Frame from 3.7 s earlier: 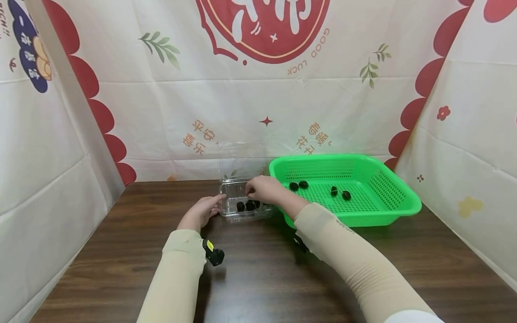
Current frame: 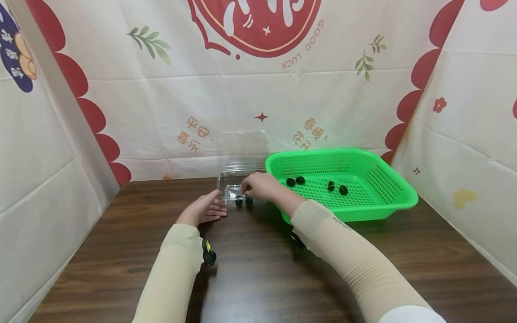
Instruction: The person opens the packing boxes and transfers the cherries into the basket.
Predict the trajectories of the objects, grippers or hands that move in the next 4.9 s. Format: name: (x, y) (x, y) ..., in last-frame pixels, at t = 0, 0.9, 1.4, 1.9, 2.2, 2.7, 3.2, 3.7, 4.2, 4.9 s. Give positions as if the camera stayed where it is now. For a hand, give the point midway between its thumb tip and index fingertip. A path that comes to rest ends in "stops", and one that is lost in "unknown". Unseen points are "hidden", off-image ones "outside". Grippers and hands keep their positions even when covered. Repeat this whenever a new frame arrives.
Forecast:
pair of dark cherries: (244, 202) (243, 202) (243, 201) (241, 197) (239, 193) (239, 189) (247, 185) (260, 183) (281, 175) (298, 179)
right hand: (251, 193) (251, 193) (251, 192) (251, 189) (249, 185) (251, 179) (259, 175) (276, 171) (297, 163) (314, 165)

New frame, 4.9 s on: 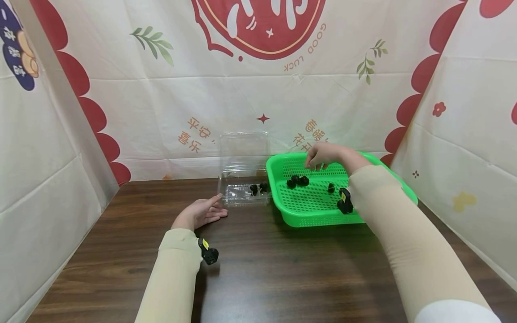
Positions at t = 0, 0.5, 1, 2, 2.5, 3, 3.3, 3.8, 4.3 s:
pair of dark cherries: (300, 180) (307, 181) (312, 190) (312, 195) stops
right hand: (315, 167) (323, 169) (325, 177) (326, 181) (327, 177) (320, 173) (311, 172) (292, 172) (271, 177)

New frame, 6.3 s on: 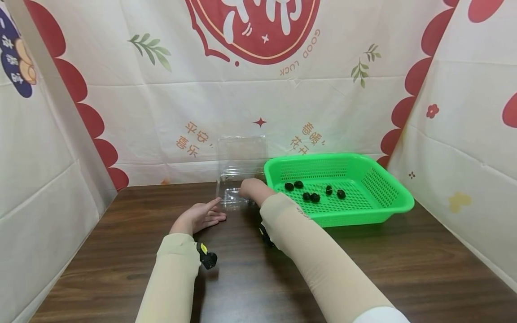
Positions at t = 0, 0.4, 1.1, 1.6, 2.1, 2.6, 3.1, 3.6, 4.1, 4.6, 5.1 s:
pair of dark cherries: hidden hidden (252, 197) (249, 193) (248, 188) (245, 187) (243, 186) (249, 182) (265, 176) (286, 174) (311, 180)
right hand: (251, 196) (249, 197) (254, 188) (254, 186) (255, 182) (254, 175) (249, 175) (260, 170) (275, 165) (298, 163) (322, 166)

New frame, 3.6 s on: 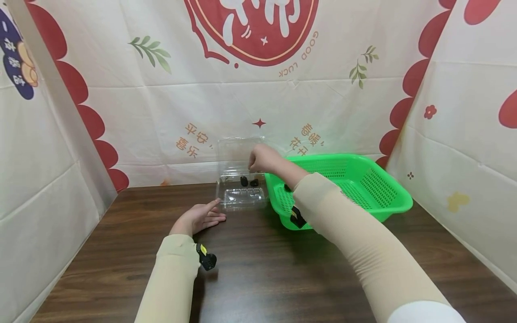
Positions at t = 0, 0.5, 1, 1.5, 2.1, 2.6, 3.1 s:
pair of dark cherries: (249, 182) (264, 177) (285, 175) (310, 180) (335, 181) (348, 182) hidden
right hand: (259, 171) (274, 166) (297, 163) (320, 167) (345, 168) (359, 170) unknown

